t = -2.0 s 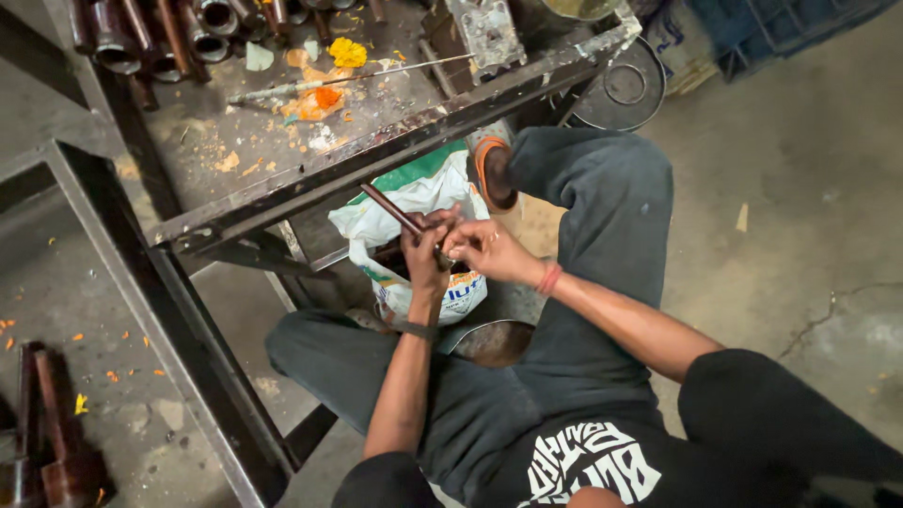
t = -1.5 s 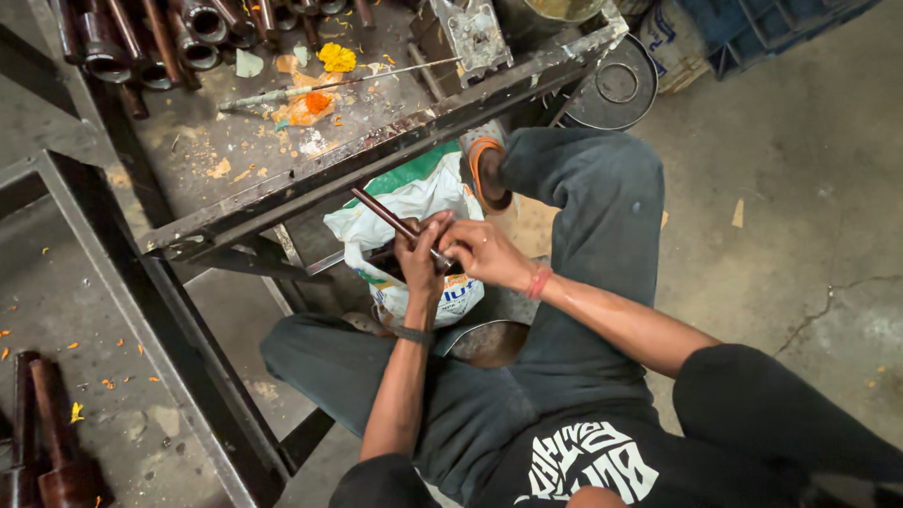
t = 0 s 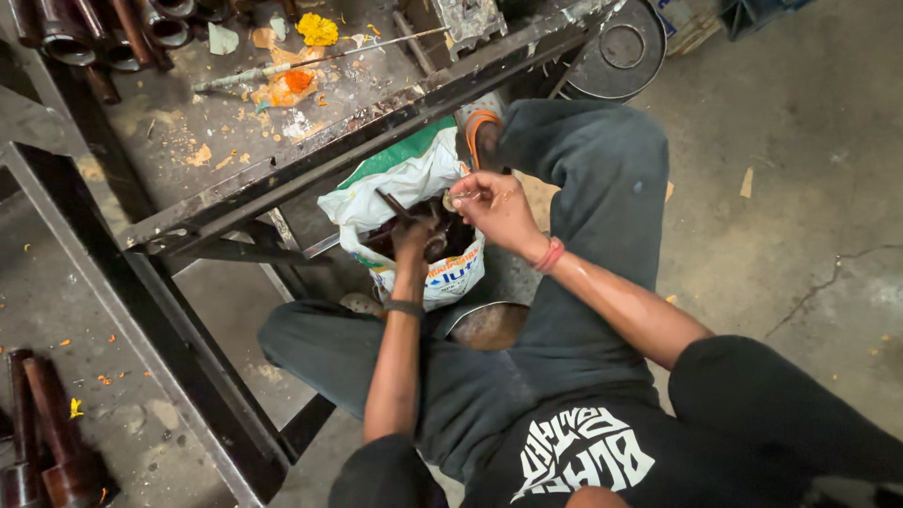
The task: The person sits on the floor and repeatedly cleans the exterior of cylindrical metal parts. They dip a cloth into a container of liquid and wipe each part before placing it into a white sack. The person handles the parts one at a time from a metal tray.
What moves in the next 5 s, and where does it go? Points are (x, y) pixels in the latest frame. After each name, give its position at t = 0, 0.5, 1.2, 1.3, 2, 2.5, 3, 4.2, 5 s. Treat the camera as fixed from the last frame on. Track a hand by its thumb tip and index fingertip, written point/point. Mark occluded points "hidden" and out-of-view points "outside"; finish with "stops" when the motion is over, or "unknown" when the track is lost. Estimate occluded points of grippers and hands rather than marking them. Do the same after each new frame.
small wet cloth: (451, 200) (471, 193) (517, 199) (524, 196) (495, 202) hidden hidden hidden (450, 189)
brown cylindrical metal part: (54, 437) (54, 437) (68, 411) (68, 401) (350, 287) (452, 198) (428, 206) (411, 210) (408, 208)
left hand: (435, 212)/(429, 212) (465, 221)/(451, 215) (127, 425)/(115, 429) (112, 415)/(90, 420) (340, 307)/(315, 302) (469, 217)/(458, 221) (436, 230)/(425, 227) (426, 238)/(415, 232) (425, 203)/(420, 207)
right hand: (456, 204)/(453, 196) (476, 191)/(474, 185) (530, 198)/(520, 186) (537, 193)/(529, 181) (504, 206)/(493, 198) outside outside outside (460, 192)/(450, 178)

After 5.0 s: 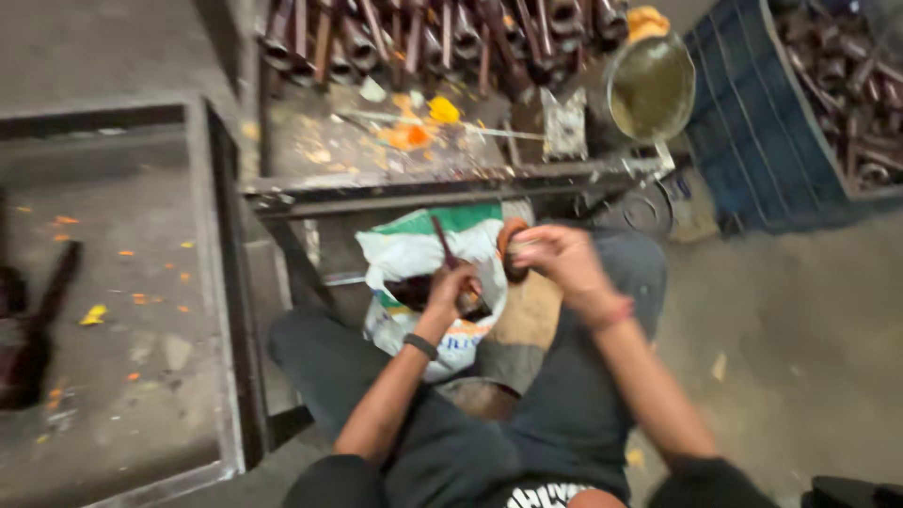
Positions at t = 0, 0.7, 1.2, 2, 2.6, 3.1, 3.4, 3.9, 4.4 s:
small wet cloth: (516, 250) (485, 273) (488, 272) (493, 270) (496, 267) (490, 273) (487, 277) (492, 255) (499, 265)
brown cylindrical metal part: (453, 265) (448, 262) (447, 252) (460, 244) (456, 249) (447, 250) (453, 240) (443, 239) (451, 245)
left hand: (473, 264)/(468, 266) (456, 249)/(461, 253) (465, 251)/(462, 257) (477, 257)/(477, 238) (480, 257)/(479, 244) (462, 249)/(467, 250) (471, 263)/(470, 239) (477, 266)/(471, 242) (482, 274)/(479, 250)
right hand: (524, 254)/(519, 242) (489, 284)/(487, 275) (484, 287)/(484, 286) (498, 273)/(496, 272) (502, 270)/(499, 265) (489, 279)/(490, 278) (490, 275)/(488, 277) (499, 260)/(499, 255) (506, 262)/(504, 258)

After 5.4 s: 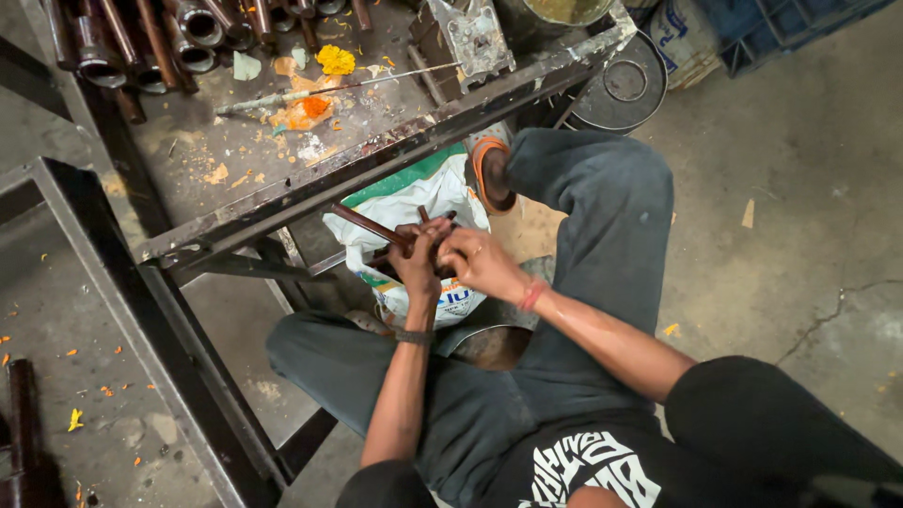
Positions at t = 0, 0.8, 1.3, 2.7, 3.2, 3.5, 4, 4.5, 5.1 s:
small wet cloth: hidden hidden (447, 256) hidden (537, 223) (537, 226) (533, 189) (548, 82) outside
brown cylindrical metal part: (27, 444) (27, 444) (27, 444) (27, 444) (27, 444) (89, 416) (471, 260) (461, 246) (441, 248)
left hand: (430, 232)/(421, 234) (403, 230)/(419, 235) (432, 246)/(417, 239) (457, 221)/(465, 213) (154, 388)/(119, 390) (135, 426)/(91, 419) (492, 289)/(476, 282) (473, 266)/(465, 249) (455, 263)/(445, 252)
right hand: (446, 256)/(446, 253) (449, 252)/(448, 251) (449, 251)/(447, 255) (470, 250)/(464, 249) (548, 214)/(538, 212) (547, 218)/(535, 219) (539, 183)/(535, 166) outside outside

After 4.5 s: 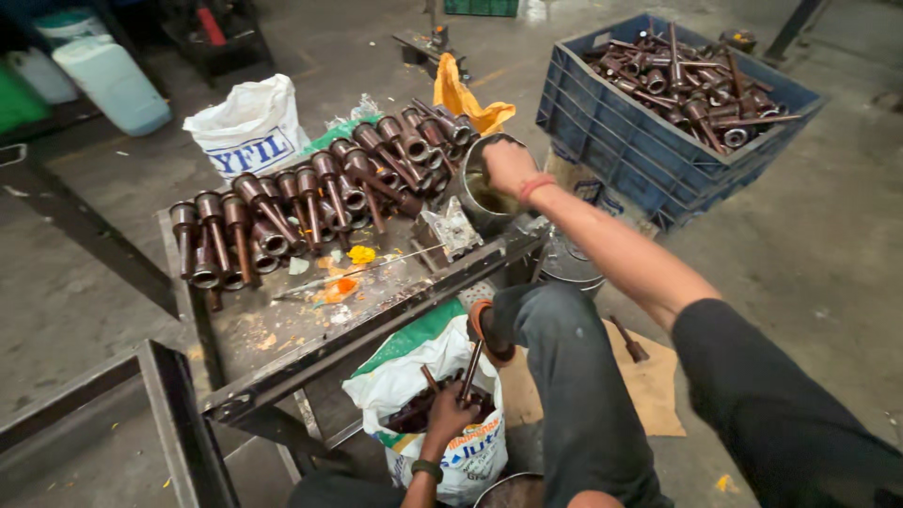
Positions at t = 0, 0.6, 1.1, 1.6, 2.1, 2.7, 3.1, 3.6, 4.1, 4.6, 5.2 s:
small wet cloth: (504, 248) (497, 167) (489, 223) (481, 285) (460, 390) hidden hidden hidden hidden (453, 383) hidden
brown cylindrical metal part: (467, 384) (448, 390) (440, 405) (436, 400) (421, 400) (413, 392) (417, 380) (401, 386) stops
left hand: (480, 404)/(472, 388) (464, 403)/(455, 394) (458, 409)/(448, 401) (464, 402)/(452, 395) (418, 391)/(426, 389) (425, 385)/(418, 387) (434, 377)/(417, 358) (432, 382)/(416, 358) (442, 388)/(435, 371) (440, 392)/(423, 370) (427, 383)/(420, 368)
right hand: (491, 175)/(491, 167) (505, 167)/(493, 165) (505, 182)/(492, 176) (493, 285)/(483, 275) (468, 391)/(460, 384) (455, 407)/(459, 408) (466, 382)/(466, 383) (461, 388)/(459, 385) (457, 387)/(458, 386) (462, 381)/(461, 382) (428, 421)/(414, 418)

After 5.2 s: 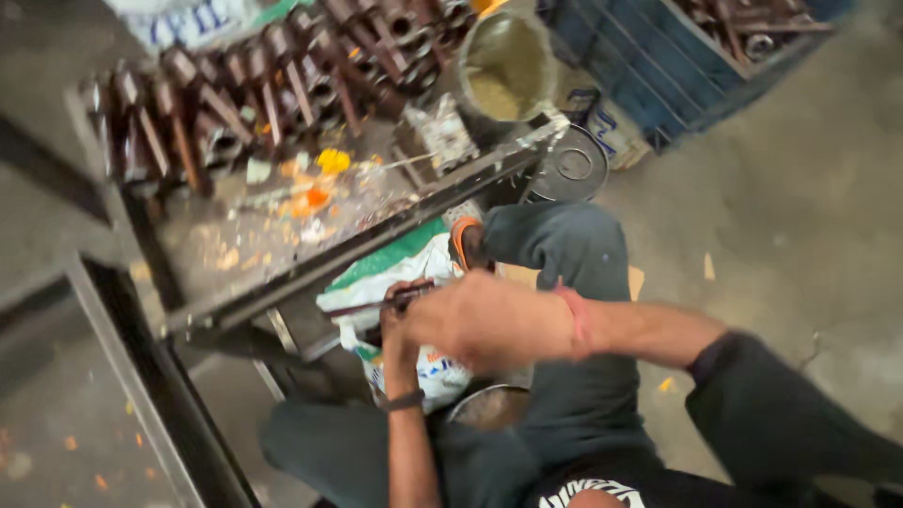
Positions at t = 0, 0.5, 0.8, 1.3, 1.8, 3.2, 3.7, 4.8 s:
left hand: (416, 299)/(408, 283) (433, 310)/(418, 287) (435, 303)/(421, 282) (434, 298)/(422, 279) (427, 293)/(417, 276) (434, 302)/(412, 282) (415, 284)/(410, 296) (430, 282)/(410, 286)
right hand: (436, 349)/(420, 345) outside/(422, 475) (441, 467)/(408, 414) (383, 404)/(366, 379) (434, 247)/(428, 243) (431, 272)/(429, 272) (425, 288)/(425, 286) (525, 307)/(519, 305)

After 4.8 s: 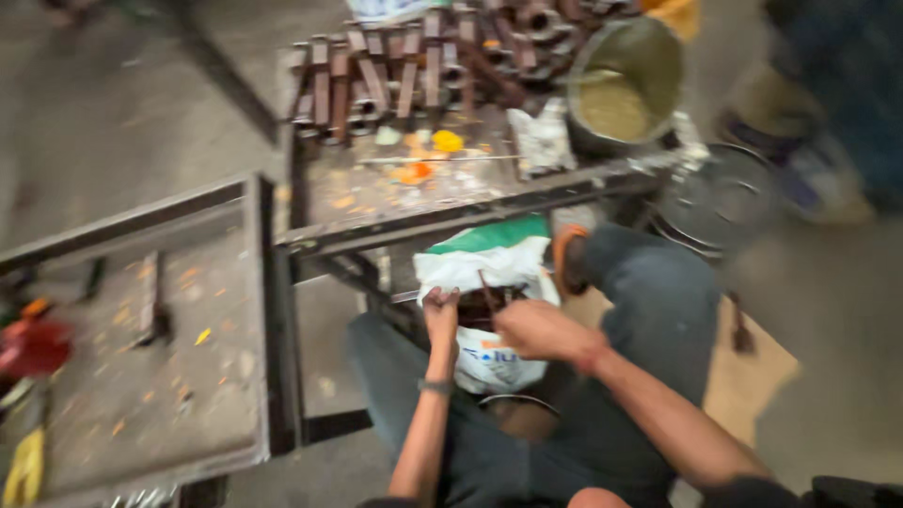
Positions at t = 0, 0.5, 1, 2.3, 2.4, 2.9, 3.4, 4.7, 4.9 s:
small wet cloth: hidden hidden hidden (468, 292) (476, 275) (472, 274) (467, 274) hidden hidden
brown cylindrical metal part: (152, 303) (158, 298) (270, 296) (418, 270) (426, 261) (431, 260) (387, 286) (419, 277) (396, 285)
left hand: (455, 281)/(439, 278) (193, 296)/(169, 306) (317, 305)/(296, 273) (424, 263)/(428, 264) (439, 253)/(436, 250) (434, 259)/(424, 253) (381, 274)/(398, 282) (462, 270)/(416, 258) (409, 263)/(398, 274)
right hand: (518, 341)/(515, 336) (498, 336)/(504, 334) (473, 296)/(473, 293) (467, 298)/(467, 306) (477, 285)/(475, 289) (478, 292)/(479, 296) (471, 278)/(467, 278) (470, 269)/(469, 269) (448, 305)/(445, 299)

